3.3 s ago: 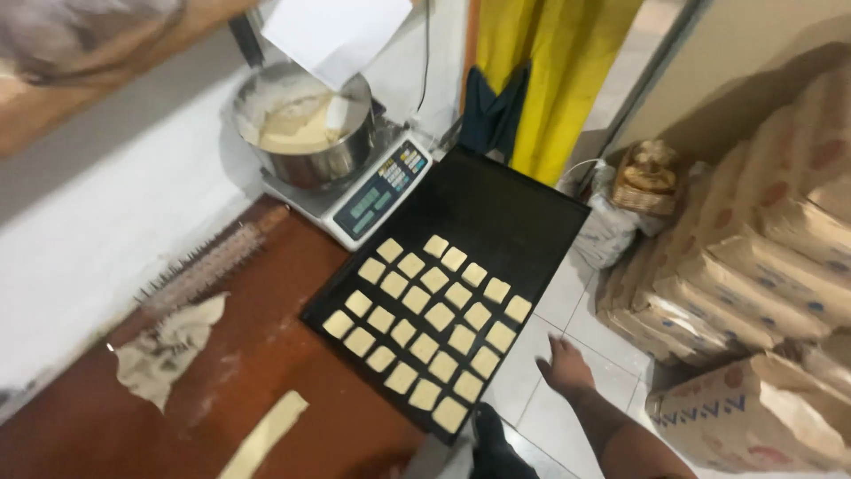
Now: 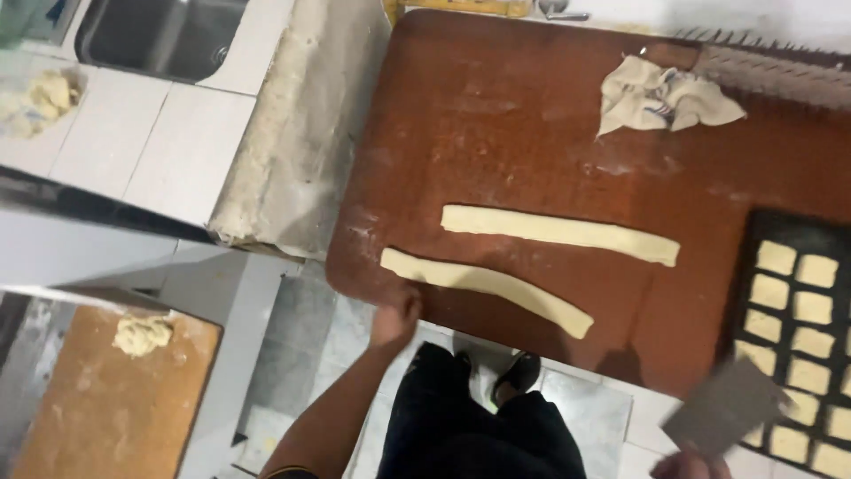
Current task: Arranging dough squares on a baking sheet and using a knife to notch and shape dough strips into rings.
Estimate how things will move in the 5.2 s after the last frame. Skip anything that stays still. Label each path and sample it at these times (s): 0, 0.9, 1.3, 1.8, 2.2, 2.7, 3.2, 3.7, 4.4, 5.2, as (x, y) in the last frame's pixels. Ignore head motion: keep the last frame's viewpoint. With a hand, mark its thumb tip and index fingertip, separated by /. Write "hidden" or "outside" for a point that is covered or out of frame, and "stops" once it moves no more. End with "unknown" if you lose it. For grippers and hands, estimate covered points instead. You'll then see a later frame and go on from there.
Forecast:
steel cleaver: (722, 410) (384, 296) (381, 295) (395, 301) (391, 306) (411, 292) (428, 295) (439, 308) (465, 306) (483, 306)
left hand: (415, 303)/(418, 296) (371, 272)/(381, 264) (369, 266)/(378, 263) (386, 277)/(385, 261) (385, 275)/(384, 264) (405, 284)/(409, 260) (421, 284)/(423, 257) (432, 287)/(434, 259) (450, 287)/(453, 259) (469, 291)/(476, 266)
right hand: (691, 446)/(660, 478) (374, 347)/(390, 310) (366, 346)/(382, 304) (377, 352)/(397, 312) (376, 356)/(398, 312) (398, 346)/(413, 300) (418, 347)/(431, 302) (425, 358)/(446, 316) (455, 361)/(470, 317) (471, 361)/(489, 317)

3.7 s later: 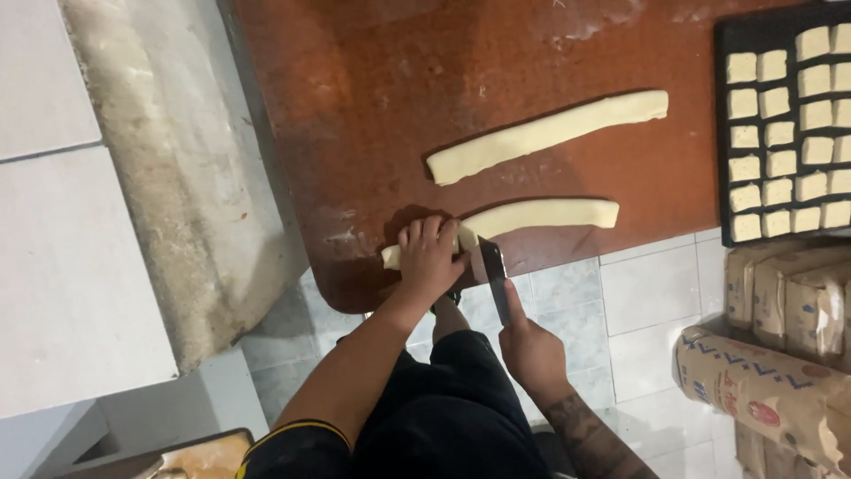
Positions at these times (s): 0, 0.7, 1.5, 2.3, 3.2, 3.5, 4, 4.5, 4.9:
steel cleaver: (496, 275) (513, 257) (533, 248) (562, 262) (599, 248) (597, 244) (610, 236) (629, 246) (634, 256)
left hand: (465, 254)/(455, 225) (485, 245)/(477, 215) (502, 237)/(498, 208) (521, 228)/(518, 207) (574, 226)/(568, 196) (564, 221)/(565, 200) (578, 225)/(578, 196) (599, 223)/(603, 199) (602, 227)/(600, 195)
right hand: (511, 332)/(511, 281) (534, 315)/(527, 266) (551, 307)/(548, 256) (578, 315)/(578, 266) (610, 304)/(614, 256) (616, 302)/(612, 248) (618, 296)/(621, 244) (635, 305)/(645, 256) (642, 302)/(651, 251)

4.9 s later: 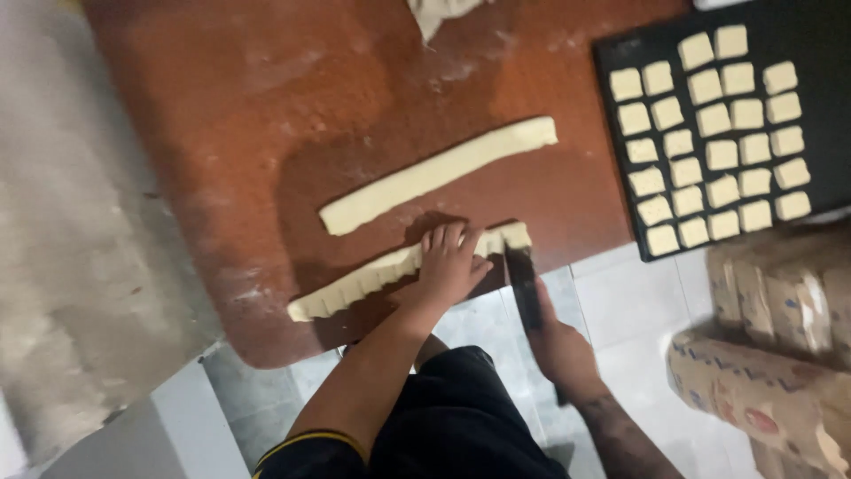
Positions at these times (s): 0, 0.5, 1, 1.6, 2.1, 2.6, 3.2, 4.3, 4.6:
steel cleaver: (524, 286) (432, 304) (481, 270) (547, 137) (396, 185) (373, 188) (365, 182) (412, 162) (414, 159)
long dough strip: (436, 172) (435, 169) (453, 163) (469, 119) (445, 109) stops
left hand: (488, 261)/(479, 230) (331, 223)/(323, 225) (369, 186)/(368, 177) (384, 145)/(369, 142) (353, 179)/(340, 160) (353, 177)/(346, 166) (345, 173)/(338, 166) (396, 158)/(374, 130) (383, 156)/(377, 139)
right hand: (533, 332)/(541, 279) (442, 345)/(457, 288) (488, 310)/(510, 255) (549, 159)/(550, 178) (413, 221)/(411, 178) (396, 229)/(387, 182) (371, 218)/(379, 177) (432, 205)/(425, 155) (437, 205)/(427, 157)

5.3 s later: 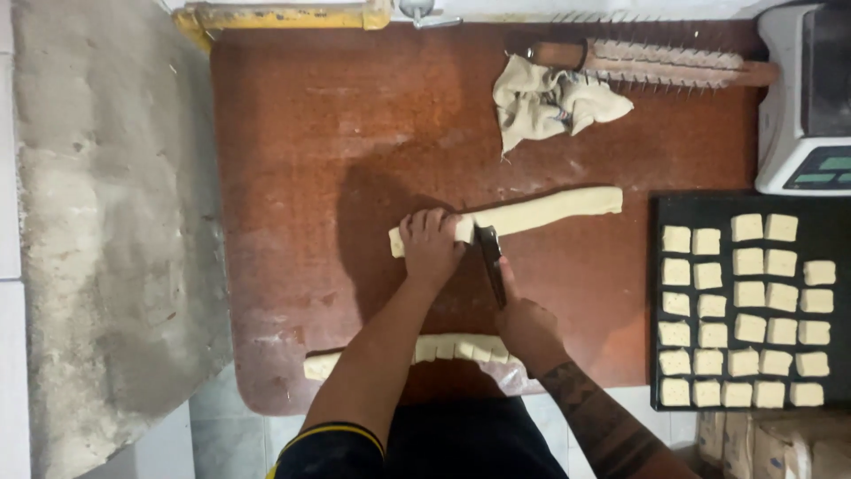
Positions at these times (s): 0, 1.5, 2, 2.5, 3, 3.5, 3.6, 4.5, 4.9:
steel cleaver: (492, 262) (549, 261) (545, 256) (570, 238) (591, 235) (605, 246) (610, 238) (628, 223) (632, 288)
left hand: (456, 242)/(455, 219) (505, 240)/(509, 207) (514, 233)/(515, 205) (531, 227)/(534, 204) (555, 226)/(555, 193) (563, 223)/(572, 190) (573, 221)/(576, 189) (592, 218)/(593, 190) (525, 216)/(521, 189)
right hand: (498, 311)/(508, 262) (562, 311)/(566, 265) (557, 313)/(554, 294) (580, 293)/(575, 267) (606, 285)/(612, 238) (620, 291)/(625, 250) (620, 282)/(629, 241) (642, 276)/(633, 264) (631, 328)/(648, 295)

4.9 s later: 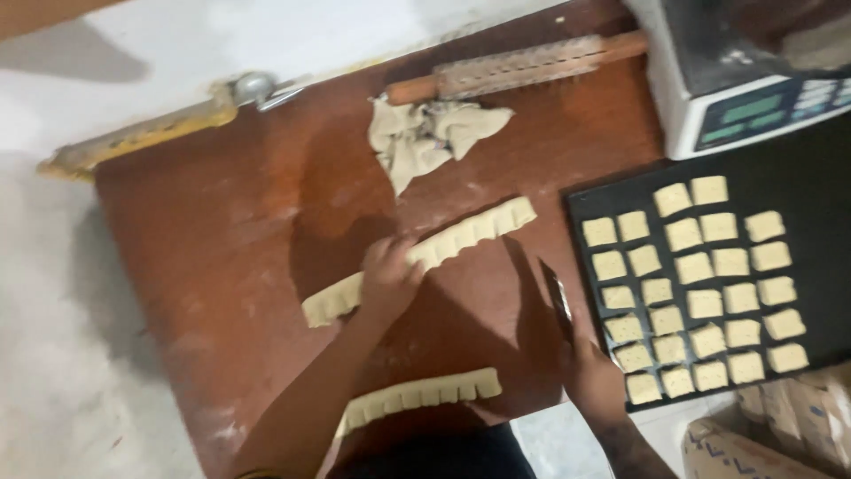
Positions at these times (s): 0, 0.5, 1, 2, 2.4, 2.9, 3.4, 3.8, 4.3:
steel cleaver: (558, 301) (543, 318) stops
long dough strip: (396, 398) (391, 392) (382, 398) (389, 377) (391, 375) (392, 375) (391, 371) stops
left hand: (421, 263)/(413, 235) (284, 444)/(264, 429) (265, 457)/(261, 447) (377, 369)/(380, 348) (378, 365)/(374, 352) (380, 359)/(375, 350) (377, 346)/(373, 332) (382, 355)/(370, 341) (384, 354)/(381, 360)
right hand: (561, 346)/(576, 305) (549, 373)/(558, 343) (472, 400)/(487, 396) (391, 354)/(390, 335) (394, 355)/(392, 337) (394, 351)/(393, 335) (387, 342)/(392, 332) (390, 335)/(406, 327) (389, 333)/(405, 328)

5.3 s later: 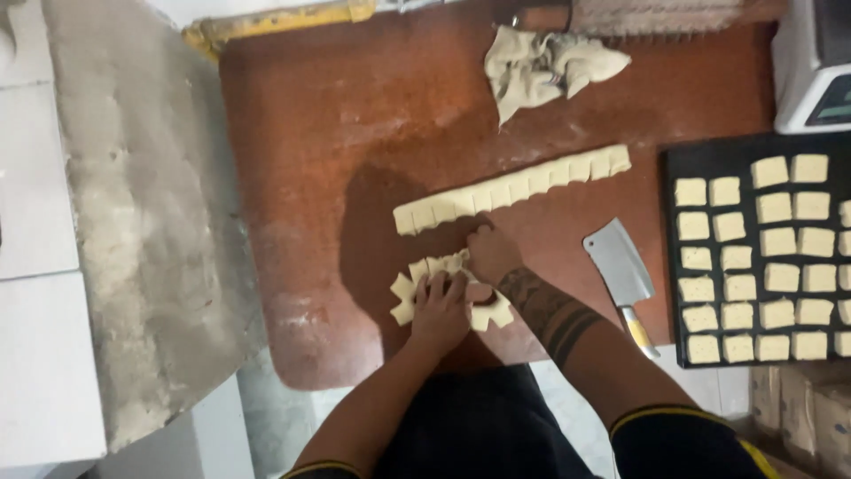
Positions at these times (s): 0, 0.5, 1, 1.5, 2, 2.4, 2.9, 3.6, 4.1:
long dough strip: (451, 293) (452, 297) (462, 304) (553, 332) (811, 408) outside outside outside outside
left hand: (466, 302)/(462, 285) (419, 297)/(394, 269) (439, 313)/(423, 301) (516, 339)/(511, 313) (780, 407)/(776, 383) outside outside outside outside
right hand: (466, 258)/(476, 250) (467, 265)/(468, 255) (493, 283)/(497, 279) (611, 352)/(625, 357) outside outside outside outside outside

